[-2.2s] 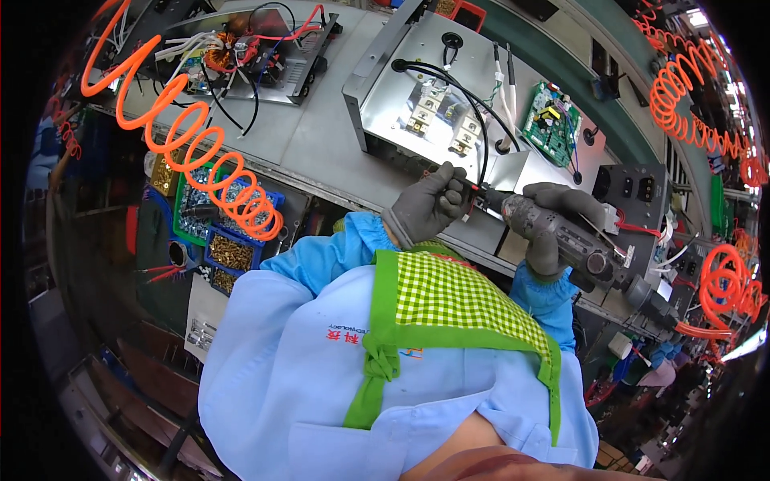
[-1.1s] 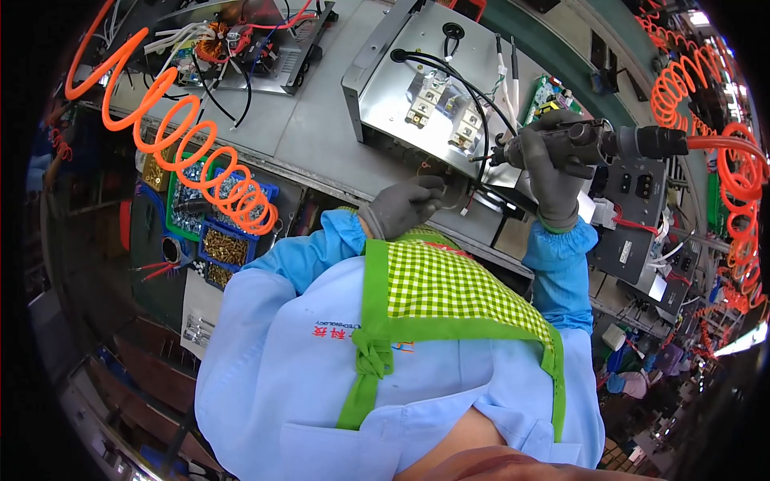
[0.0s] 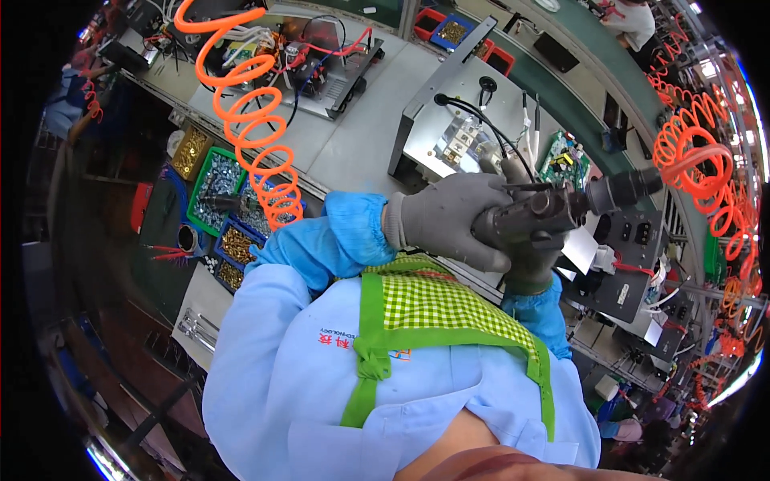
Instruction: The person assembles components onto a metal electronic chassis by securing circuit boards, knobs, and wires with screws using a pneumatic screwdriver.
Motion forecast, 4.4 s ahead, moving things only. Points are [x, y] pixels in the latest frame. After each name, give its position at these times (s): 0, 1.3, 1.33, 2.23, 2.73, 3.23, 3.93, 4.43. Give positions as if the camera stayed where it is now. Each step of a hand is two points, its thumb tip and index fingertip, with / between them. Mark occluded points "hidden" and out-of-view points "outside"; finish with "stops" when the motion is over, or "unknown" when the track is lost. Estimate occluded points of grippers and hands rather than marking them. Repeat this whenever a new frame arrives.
pneumatic screwdriver: [547, 209] [378, 7] [377, 5] [393, 10] [396, 11] [376, 8] [389, 26] [401, 28]
left hand: [495, 265]/[519, 221] outside outside outside outside outside [397, 17]/[401, 22] [407, 17]/[412, 24]
right hand: [526, 214]/[500, 177] [494, 105]/[474, 99] [491, 102]/[471, 98] [453, 91]/[470, 87] [469, 86]/[485, 85] [519, 58]/[524, 57] [505, 103]/[505, 102] [509, 104]/[508, 102]

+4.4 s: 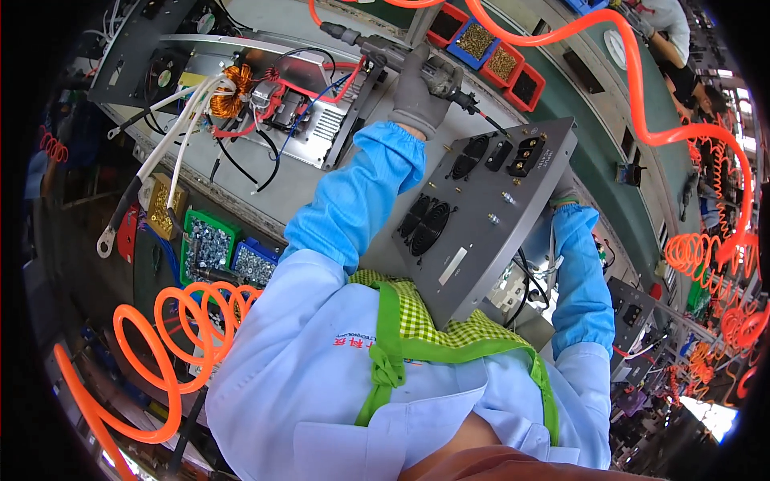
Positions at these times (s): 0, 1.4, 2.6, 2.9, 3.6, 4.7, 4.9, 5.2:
pneumatic screwdriver: [411, 65] [320, 239] [309, 201] [312, 201] [282, 204] hidden hidden hidden
left hand: [421, 48]/[428, 59] [310, 214]/[330, 215] [310, 182]/[319, 186] [317, 183]/[323, 189] [335, 249]/[336, 209] [490, 369]/[505, 350] [504, 329]/[512, 309] [508, 243]/[530, 219]
right hand: [532, 156]/[530, 149] [437, 317]/[436, 301] [465, 273]/[452, 270] [463, 274]/[445, 269] [442, 348]/[436, 309] [497, 403]/[511, 400] [497, 399]/[512, 398] [509, 396]/[514, 397]

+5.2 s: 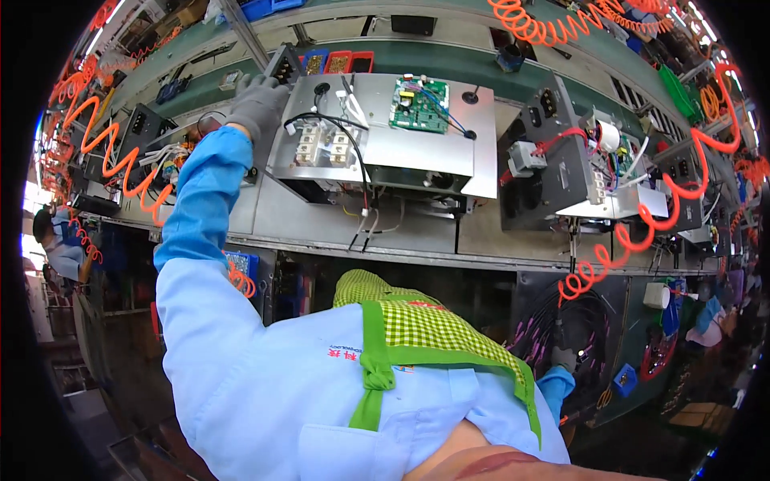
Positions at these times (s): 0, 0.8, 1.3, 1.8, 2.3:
pair of black cables: [337, 123] [324, 118] [352, 110] [397, 143] [431, 152]
pair of white sleeved wires: [353, 103] [353, 103] [394, 127] [441, 166] [433, 163]
thin black wire with white connector: [318, 100] [332, 68] [342, 64] [352, 60] hidden
left hand: [280, 105]/[289, 89] [336, 54]/[346, 48] [342, 34]/[342, 29] [381, 100]/[380, 97] [386, 138]/[392, 139]
right hand: [558, 349]/[568, 349] [332, 132]/[332, 114] [371, 102]/[374, 102] [445, 150]/[458, 153] [441, 151]/[454, 155]

